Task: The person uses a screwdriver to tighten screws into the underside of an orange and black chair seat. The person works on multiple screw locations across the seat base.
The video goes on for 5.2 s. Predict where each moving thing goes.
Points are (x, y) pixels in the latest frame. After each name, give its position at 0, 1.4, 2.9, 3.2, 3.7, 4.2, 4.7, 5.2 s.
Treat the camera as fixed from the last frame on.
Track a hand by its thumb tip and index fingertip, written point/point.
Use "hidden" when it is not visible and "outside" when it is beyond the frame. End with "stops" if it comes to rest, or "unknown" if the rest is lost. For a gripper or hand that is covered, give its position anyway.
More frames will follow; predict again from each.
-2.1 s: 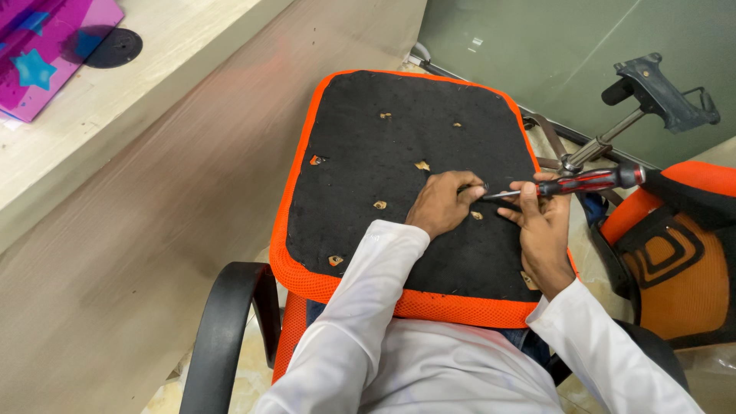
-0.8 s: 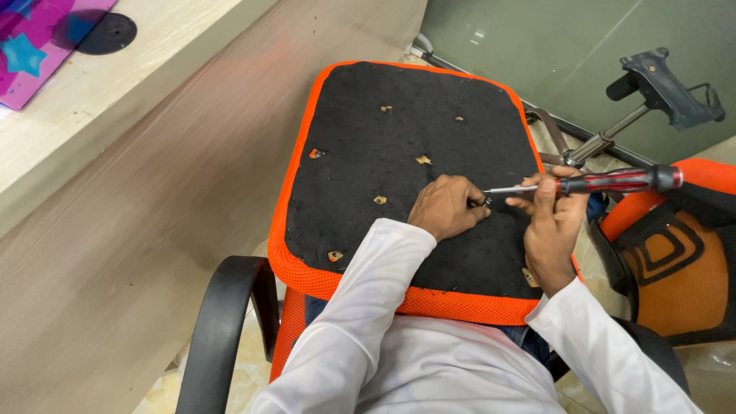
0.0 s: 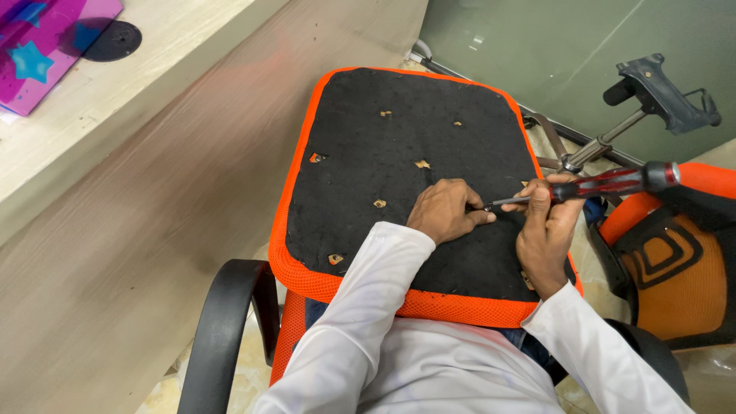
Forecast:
red and black screwdriver: (587, 187) (533, 157) (539, 157) (545, 159) (542, 151) (544, 155) (543, 152) (554, 162)
right hand: (541, 188)/(546, 178) (492, 189)/(509, 158) (516, 184)/(517, 166) (514, 184)/(527, 169) (522, 179)/(527, 159) (507, 181)/(522, 165) (522, 177)/(523, 162) (524, 178)/(523, 157)

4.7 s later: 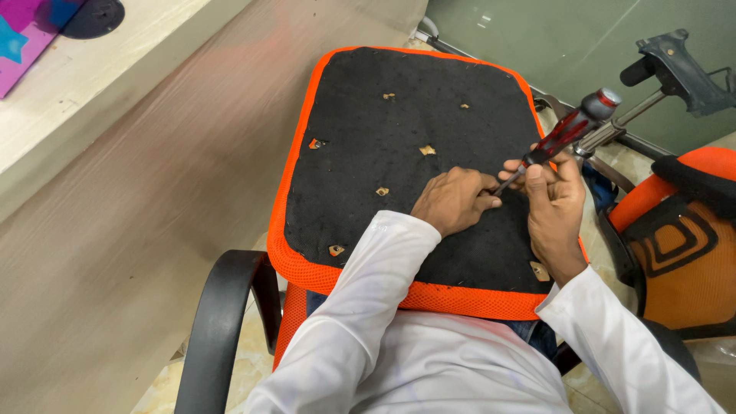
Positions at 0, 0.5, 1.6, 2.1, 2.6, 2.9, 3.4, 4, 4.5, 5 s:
red and black screwdriver: (558, 139) (569, 150) (564, 144) (564, 146) (557, 140) (560, 140) (555, 140) (560, 140) stops
right hand: (533, 166)/(535, 150) (536, 167)/(535, 144) (546, 163)/(546, 139) (533, 166)/(543, 152) (525, 168)/(541, 154) (526, 168)/(535, 150) (516, 171)/(542, 156) (539, 162)/(536, 146) (536, 164)/(543, 147) (549, 162)/(539, 137)

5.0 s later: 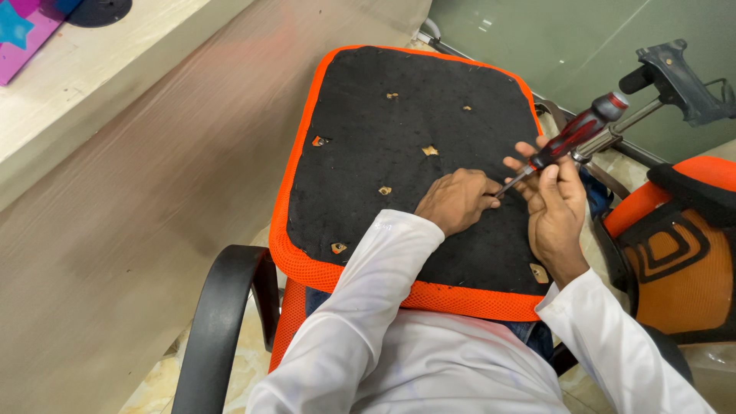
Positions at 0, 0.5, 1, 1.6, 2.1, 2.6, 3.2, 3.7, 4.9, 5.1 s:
right hand: (551, 167)/(541, 142) (529, 171)/(536, 148) (535, 170)/(538, 151) (548, 169)/(537, 140) (530, 170)/(538, 158) (551, 171)/(540, 140) (545, 170)/(531, 147) (531, 173)/(538, 160) (526, 174)/(537, 156) (518, 175)/(536, 154)

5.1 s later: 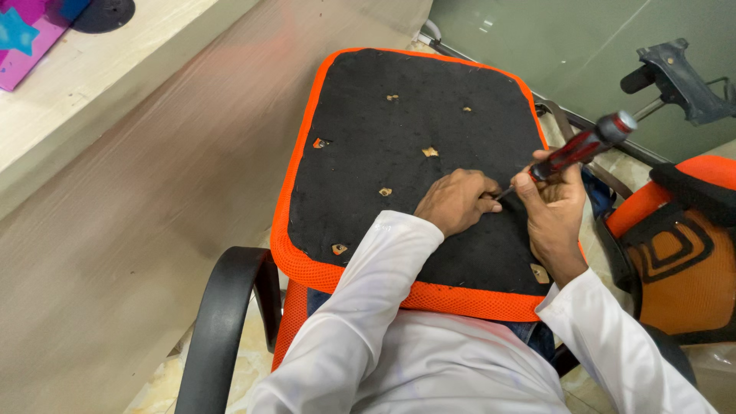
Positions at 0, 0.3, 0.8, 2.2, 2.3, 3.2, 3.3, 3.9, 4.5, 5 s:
red and black screwdriver: (567, 155) (568, 150) (559, 148) (551, 143) (551, 147) (561, 152) (561, 152) (560, 154) (556, 144) (566, 155)
right hand: (519, 175)/(536, 154) (557, 169)/(543, 138) (527, 173)/(537, 159) (525, 174)/(536, 159) (519, 177)/(538, 163) (516, 177)/(546, 161) (516, 177)/(545, 158) (525, 176)/(535, 160) (536, 171)/(531, 155) (524, 174)/(541, 153)

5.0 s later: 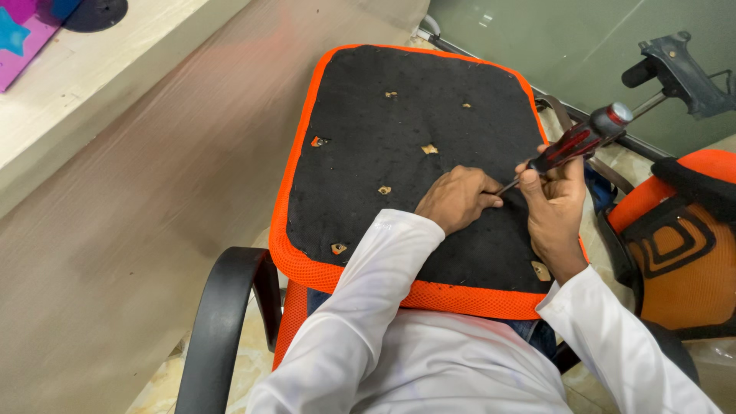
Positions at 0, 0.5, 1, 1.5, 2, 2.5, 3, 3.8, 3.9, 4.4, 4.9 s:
red and black screwdriver: (566, 148) (564, 140) (562, 152) (557, 139) (543, 137) (546, 133) (554, 136) (549, 137) stops
right hand: (524, 169)/(541, 148) (549, 164)/(537, 146) (514, 178)/(539, 158) (550, 159)/(538, 125) (514, 168)/(527, 146) (528, 163)/(530, 144) (545, 159)/(525, 134) (523, 166)/(518, 145) (531, 165)/(522, 142) (513, 168)/(530, 152) (533, 161)/(525, 142)

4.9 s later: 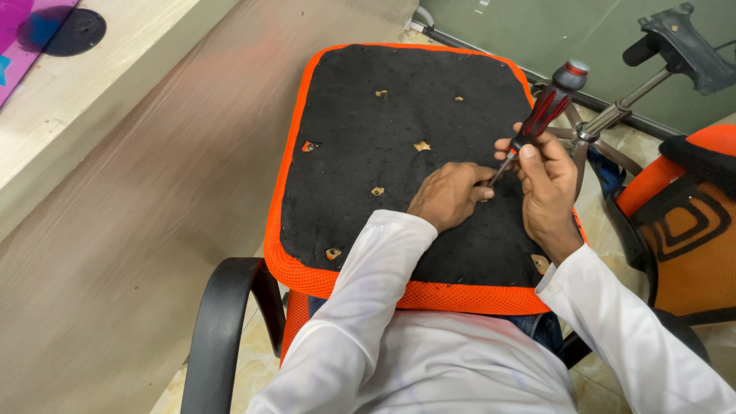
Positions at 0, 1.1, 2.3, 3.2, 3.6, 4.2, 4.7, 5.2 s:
red and black screwdriver: (541, 117) (537, 124) (529, 119) (534, 123) (526, 121) (525, 120) (531, 121) (561, 133)
right hand: (526, 148)/(518, 129) (513, 156)/(512, 134) (508, 157)/(521, 136) (502, 160)/(514, 141) (515, 154)/(511, 135) (518, 156)/(514, 133) (517, 160)/(511, 128) (511, 153)/(515, 139)

